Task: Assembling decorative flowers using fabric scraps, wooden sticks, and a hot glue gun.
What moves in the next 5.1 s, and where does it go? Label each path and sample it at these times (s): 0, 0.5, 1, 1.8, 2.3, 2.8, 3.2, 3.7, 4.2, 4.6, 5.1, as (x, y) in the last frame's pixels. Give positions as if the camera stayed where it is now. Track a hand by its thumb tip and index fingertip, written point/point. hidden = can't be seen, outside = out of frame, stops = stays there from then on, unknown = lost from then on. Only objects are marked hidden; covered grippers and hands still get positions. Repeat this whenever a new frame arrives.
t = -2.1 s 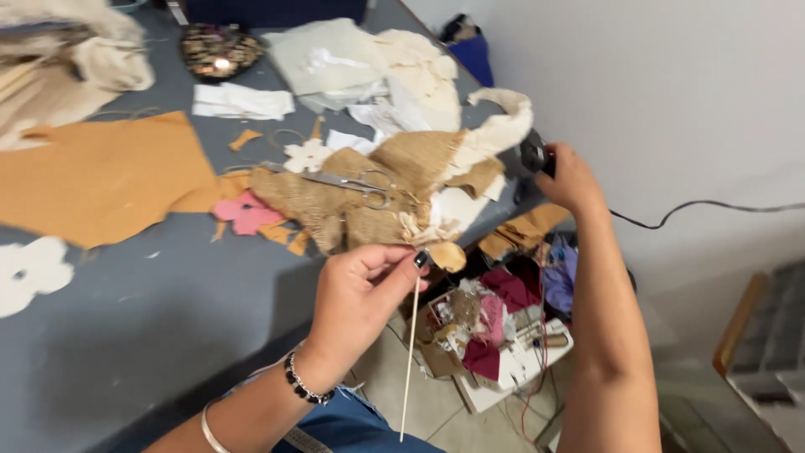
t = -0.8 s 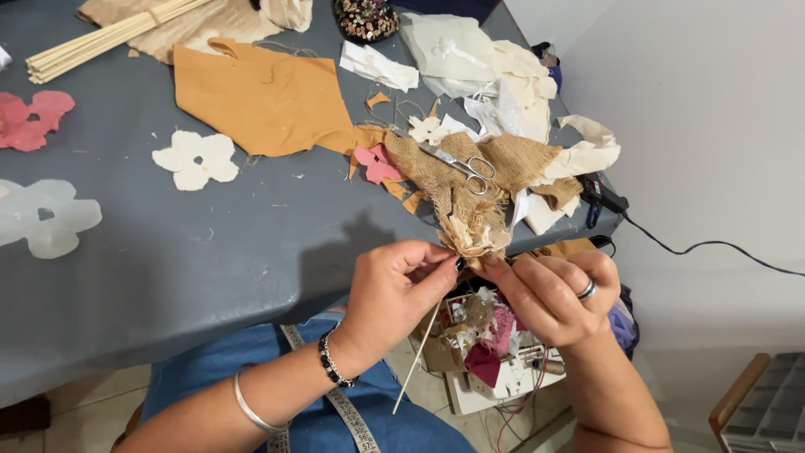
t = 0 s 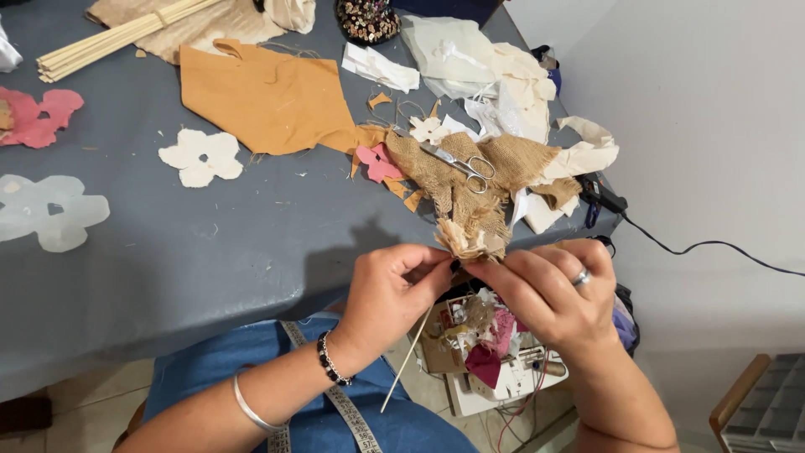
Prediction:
cream fabric flower on a wooden stick: (468, 243) (418, 279) (368, 314) (345, 430) (316, 413) (301, 383) (280, 354) (290, 278) (322, 239) (312, 245) (321, 278)
left hand: (455, 265)/(458, 258) (408, 300)/(409, 289) (359, 330)/(359, 320) (316, 415)/(332, 408) (290, 395)/(300, 391) (277, 381)/(287, 374) (258, 365)/(244, 393) (290, 302)/(294, 293) (229, 293)/(162, 246) (317, 284)/(309, 270) (342, 319)/(314, 280)
right hand: (476, 262)/(486, 267) (424, 297)/(441, 294) (384, 336)/(408, 326) (374, 358)/(358, 383) (330, 380)/(331, 387) (337, 421)/(347, 341) (408, 356)/(419, 345) (304, 349)/(301, 340) (334, 330)/(329, 321) (326, 333)/(323, 322) (326, 344)/(323, 335)

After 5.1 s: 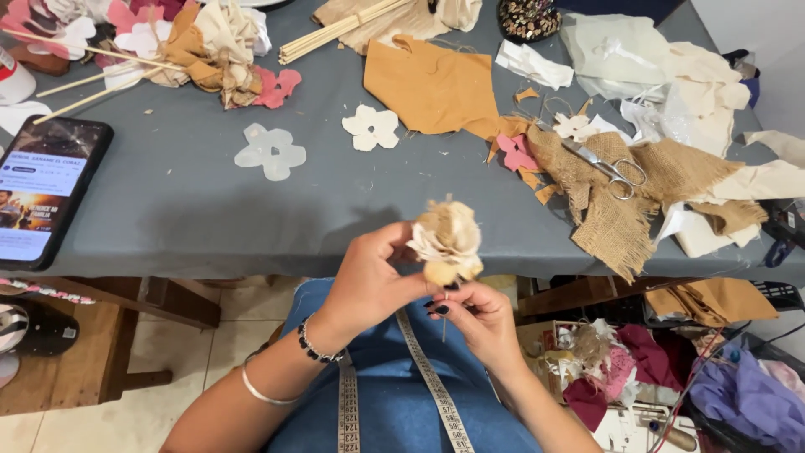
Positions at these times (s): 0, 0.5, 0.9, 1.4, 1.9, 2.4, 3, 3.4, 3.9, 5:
cream fabric flower on a wooden stick: (445, 245) (430, 310) (431, 307) (412, 314) (403, 317) (423, 310) (413, 307) (419, 309) (429, 298) (525, 221)
left hand: (459, 282)/(441, 243) (429, 336)/(432, 262) (431, 345)/(426, 251) (442, 335)/(415, 258) (429, 314)/(422, 290) (447, 348)/(402, 243) (435, 312)/(426, 264) (440, 331)/(393, 240) (447, 322)/(395, 227) (402, 290)/(408, 282)
right hand: (436, 307)/(435, 299) (425, 317)/(434, 316) (427, 321)/(439, 320) (419, 321)/(430, 322) (418, 322)/(425, 323) (415, 320)/(435, 321) (417, 320)/(436, 325) (413, 324)/(438, 324) (418, 323)/(439, 314) (453, 295)/(452, 287)

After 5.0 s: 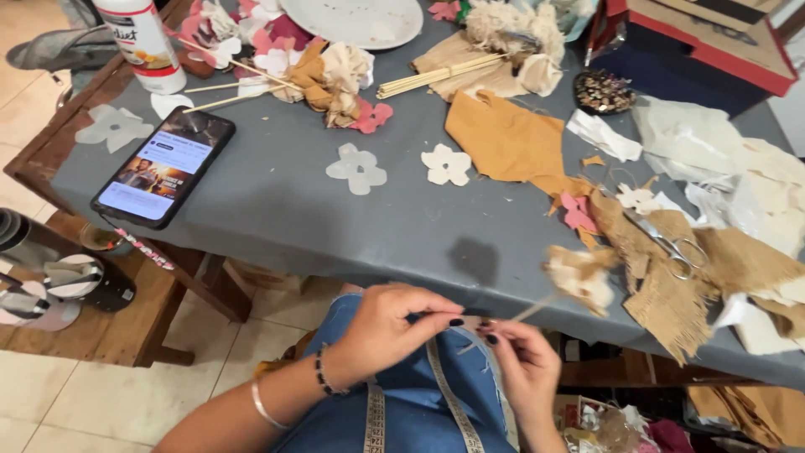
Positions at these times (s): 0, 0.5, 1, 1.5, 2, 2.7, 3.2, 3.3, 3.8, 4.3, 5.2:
cream fabric flower on a wooden stick: (576, 279) (529, 237) outside outside (606, 234) (492, 275) (482, 291) (477, 295) (461, 329) (467, 321) (512, 211)
translucent white flower cutout: (356, 169) (357, 168) (470, 238) (490, 264) (512, 293) (482, 316) (452, 299) (448, 304) (457, 352) (476, 350) (487, 309)
left hand: (454, 316)/(460, 310) (344, 165)/(340, 150) (446, 236)/(467, 218) (469, 259)/(475, 249) (500, 284)/(499, 277) (471, 294)/(479, 269) (446, 247)/(472, 262) (447, 253)/(474, 266) (441, 295)/(458, 282) (444, 299)/(464, 274) (491, 299)/(498, 282)
right hand: (492, 336)/(492, 328) (479, 316)/(480, 303) (598, 320)/(618, 312) (547, 274)/(565, 275) (564, 294)/(559, 241) (450, 349)/(448, 342) (442, 346)/(441, 339) (443, 343)/(444, 338) (451, 352)/(458, 358) (458, 358)/(461, 363) (471, 341)/(474, 335)

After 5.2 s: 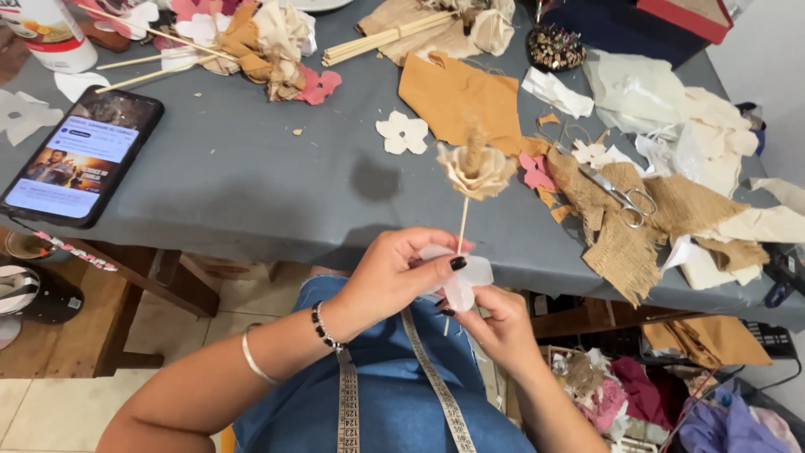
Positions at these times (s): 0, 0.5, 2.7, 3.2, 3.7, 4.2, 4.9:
cream fabric flower on a wooden stick: (474, 174) (516, 157) (405, 98) stops
translucent white flower cutout: (458, 273) (449, 268) (379, 237) (316, 263) (317, 228) (443, 186) (508, 219)
silver metal scissors: (620, 198) (620, 198) hidden hidden (410, 270) (436, 259) (507, 267)
left hand: (461, 263)/(466, 245) (442, 255)/(453, 243) (350, 233)/(371, 219) (295, 269)/(302, 266) (296, 248)/(296, 224) (413, 208)/(421, 180) (481, 237)/(489, 211)
right hand: (445, 306)/(447, 300) (476, 214)/(463, 214) unknown

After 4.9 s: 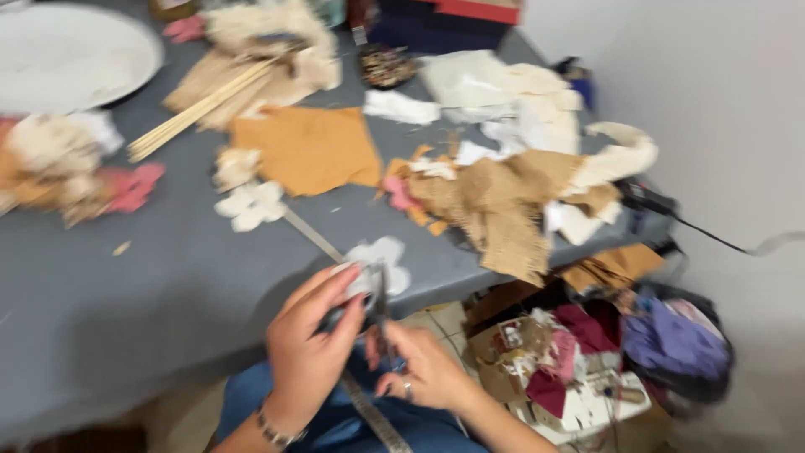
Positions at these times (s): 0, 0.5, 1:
left hand: (356, 297)/(353, 269) (363, 309)/(364, 282) (363, 309)/(363, 284)

